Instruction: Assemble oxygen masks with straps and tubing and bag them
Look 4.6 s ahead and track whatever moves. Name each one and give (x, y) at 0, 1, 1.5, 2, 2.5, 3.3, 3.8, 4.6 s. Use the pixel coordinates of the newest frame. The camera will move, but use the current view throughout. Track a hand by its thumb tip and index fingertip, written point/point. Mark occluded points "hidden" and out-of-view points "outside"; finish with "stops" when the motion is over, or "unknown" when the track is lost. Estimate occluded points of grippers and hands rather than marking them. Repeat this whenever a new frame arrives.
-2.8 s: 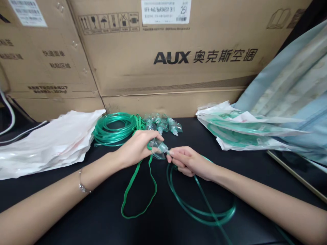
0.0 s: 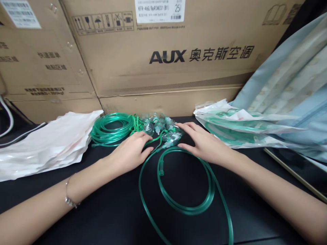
clear oxygen mask with green strap: (171, 137) (172, 138) (170, 138) (166, 140) (165, 143) (165, 143) (165, 145) (167, 147)
left hand: (153, 147)/(153, 140) (165, 131)/(166, 133) (166, 134)/(167, 136) (168, 143)/(163, 134) (164, 139)/(165, 138) (166, 137)/(167, 138) (162, 140)/(162, 137) (166, 145)/(167, 139)
right hand: (180, 143)/(175, 125) (174, 142)/(179, 119) (174, 141)/(169, 134) (173, 143)/(168, 140) (172, 141)/(168, 137) (174, 142)/(169, 144) (173, 142)/(167, 144) (175, 146)/(166, 144)

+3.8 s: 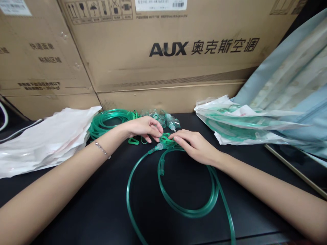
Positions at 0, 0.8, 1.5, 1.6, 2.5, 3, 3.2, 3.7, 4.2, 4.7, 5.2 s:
clear oxygen mask with green strap: (167, 142) (168, 143) (167, 141) (167, 141) (174, 133) (182, 138) (180, 133) (177, 130) stops
coiled green oxygen tubing: (185, 185) (185, 185) (185, 185) (185, 185) (186, 183) (172, 192) (172, 191) (171, 188) (171, 188) (171, 188) (171, 191)
white and clear packaging pouch: (50, 137) (50, 137) (50, 137) (50, 137) (50, 137) (50, 137) (50, 137) (49, 135) (70, 103) (186, 116) (198, 100)
left hand: (163, 136)/(163, 134) (167, 141)/(168, 135) (166, 145)/(164, 138) (166, 145)/(163, 138) (169, 141)/(172, 133) (177, 144)/(184, 131) (171, 145)/(179, 129) (80, 122)/(71, 119) (50, 110)/(55, 121) (151, 111)/(163, 111) (154, 152)/(159, 146)
right hand: (175, 139)/(168, 141) (176, 142)/(167, 140) (178, 142)/(175, 141) (178, 143)/(174, 140) (190, 130)/(185, 124) (185, 155)/(185, 157) (181, 151)/(188, 152) (201, 133)/(198, 133) (203, 128)/(202, 121) (254, 117)/(229, 119) (230, 115)/(219, 123)

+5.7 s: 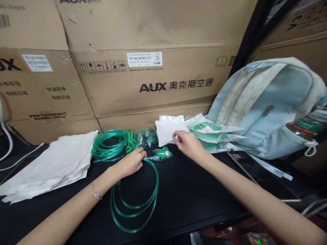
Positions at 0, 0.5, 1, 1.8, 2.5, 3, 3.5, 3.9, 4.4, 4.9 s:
clear oxygen mask with green strap: (163, 154) (167, 159) (163, 151) hidden hidden (161, 154) (158, 149) (160, 139) (142, 167) (142, 167)
coiled green oxygen tubing: (135, 195) (132, 193) (132, 192) (155, 187) (148, 184) (149, 189) (150, 186) (178, 169) (171, 155) (166, 149)
white and clear packaging pouch: (171, 131) (170, 138) (169, 138) (183, 133) (175, 136) (164, 151) (160, 151) (158, 139) (134, 179) (132, 184)
left hand: (139, 160)/(144, 161) (142, 157)/(151, 153) (139, 155)/(147, 147) (149, 155)/(151, 151) (148, 153)/(147, 149) (146, 156)/(139, 160) (145, 152)/(135, 161) (153, 196)/(152, 187) (147, 150)/(146, 149) (143, 154)/(141, 156)
right hand: (178, 139)/(173, 139) (160, 152)/(169, 149) (161, 149)/(163, 153) (154, 148)/(156, 152) (152, 150)/(157, 156) (174, 154)/(180, 163) (165, 174)/(167, 163) (174, 139)/(174, 143) (156, 146)/(145, 139) (172, 143)/(173, 139)

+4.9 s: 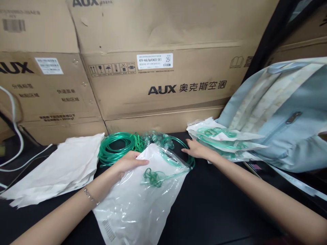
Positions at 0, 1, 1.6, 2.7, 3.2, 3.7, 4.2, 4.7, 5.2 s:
clear oxygen mask with green strap: (153, 178) (147, 199) (150, 204) (147, 220) (153, 211) (169, 196) (171, 189) (168, 186) (169, 179)
coiled green oxygen tubing: (176, 157) (172, 178) (164, 179) (146, 193) (143, 192) (151, 191) (152, 192) (151, 192) (152, 186)
white and clear packaging pouch: (142, 197) (137, 211) (140, 209) (142, 205) (145, 195) (149, 194) (153, 191) stops
left hand: (153, 162)/(150, 164) (150, 157)/(152, 160) (155, 153)/(158, 156) (153, 153)/(156, 157) (148, 144)/(150, 145) (145, 144)/(146, 144) (143, 149)/(143, 148) (140, 154)/(140, 151) (144, 162)/(144, 159)
right hand: (182, 149)/(182, 145) (176, 164)/(180, 170) (156, 164)/(151, 162) (158, 166)/(157, 172) (160, 150)/(154, 158) (163, 154)/(157, 137) (165, 149)/(162, 143) (167, 166)/(164, 164) (174, 165)/(168, 156)

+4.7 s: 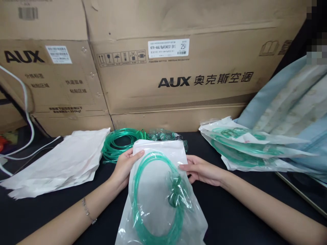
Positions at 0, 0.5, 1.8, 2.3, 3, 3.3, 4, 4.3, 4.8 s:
clear oxygen mask with green strap: (178, 192) (179, 185) (273, 116) (258, 133) stops
coiled green oxygen tubing: (157, 198) (159, 191) (249, 116) (244, 135) stops
white and clear packaging pouch: (160, 196) (161, 198) (251, 113) (247, 131) (242, 134) stops
left hand: (147, 151)/(147, 149) (151, 161)/(151, 158) (152, 164)/(158, 161) (154, 165)/(159, 166) (160, 194)/(165, 170) (159, 194)/(164, 170) unknown
right hand: (178, 169)/(174, 166) (188, 168)/(180, 157) (273, 98)/(274, 109) (249, 104)/(257, 106) unknown

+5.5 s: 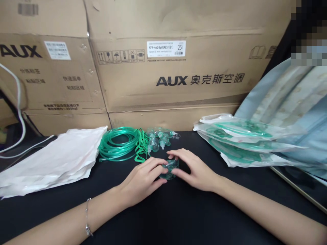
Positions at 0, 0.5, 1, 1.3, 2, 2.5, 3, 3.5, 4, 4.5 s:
clear strapless oxygen mask: (169, 168) (168, 169) (162, 155) (161, 155) (160, 157) (160, 160) (161, 160) (161, 162) (160, 169) (160, 171)
small metal nose clip: hidden (179, 136) (179, 137) (180, 138) (169, 155) (167, 154) (166, 153) (165, 154) (165, 161) (165, 162)
left hand: (165, 178)/(167, 173) (163, 177)/(166, 166) (157, 158)/(162, 149) (158, 152)/(161, 148) (160, 160)/(163, 151) (162, 162)/(166, 152) (162, 162)/(167, 154) (163, 163)/(169, 155) (164, 162)/(163, 164) (163, 160)/(166, 161)
right hand: (171, 169)/(166, 154) (179, 140)/(178, 138) (179, 141)/(178, 139) (179, 139)/(178, 141) (172, 156)/(167, 161) (167, 156)/(168, 161) (168, 156)/(170, 161) (166, 156)/(169, 160) (164, 164)/(169, 166) (163, 166)/(163, 159)

